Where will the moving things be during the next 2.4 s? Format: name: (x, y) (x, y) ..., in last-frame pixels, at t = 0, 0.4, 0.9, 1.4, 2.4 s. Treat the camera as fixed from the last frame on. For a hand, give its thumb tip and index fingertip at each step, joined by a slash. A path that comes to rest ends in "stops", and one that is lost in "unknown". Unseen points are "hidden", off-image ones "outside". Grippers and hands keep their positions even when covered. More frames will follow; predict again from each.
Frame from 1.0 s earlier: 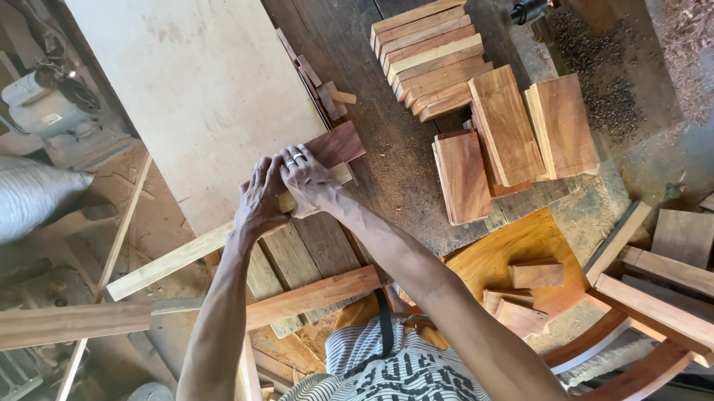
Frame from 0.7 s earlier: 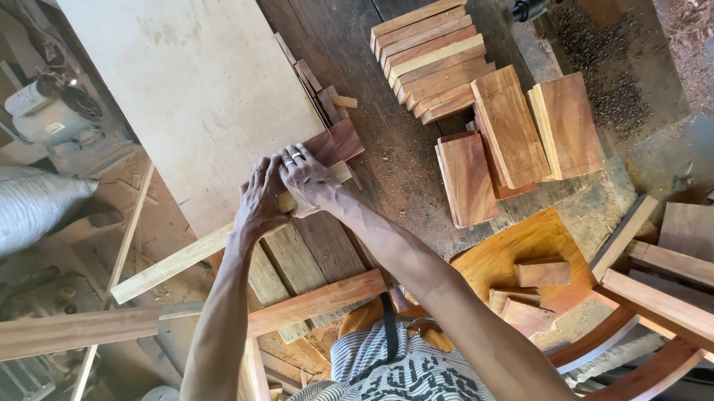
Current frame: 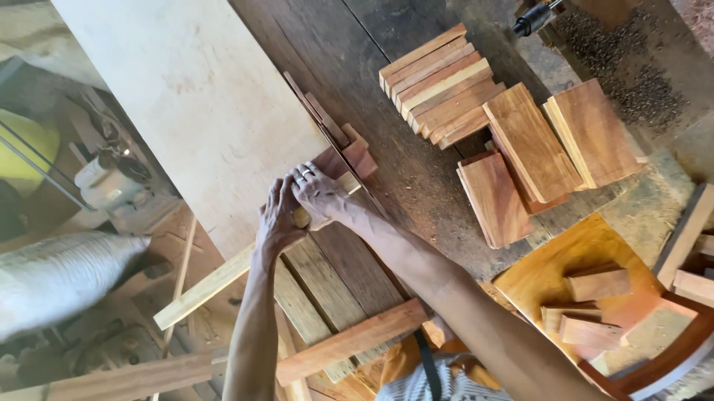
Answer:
reddish-brown wooden block: (318, 174) (352, 221) (356, 234) (320, 231) (358, 227)
plywood saw sled with wooden fence: (216, 134) (254, 188) (274, 197) stops
left hand: (307, 227)/(287, 174) (339, 276)/(319, 222) (346, 240)/(335, 226) (308, 231)/(299, 243) (335, 248)/(326, 230)
right hand: (304, 212)/(294, 176) (340, 273)/(327, 223) (354, 289)/(351, 268) (354, 286)/(352, 273) (349, 271)/(334, 228)

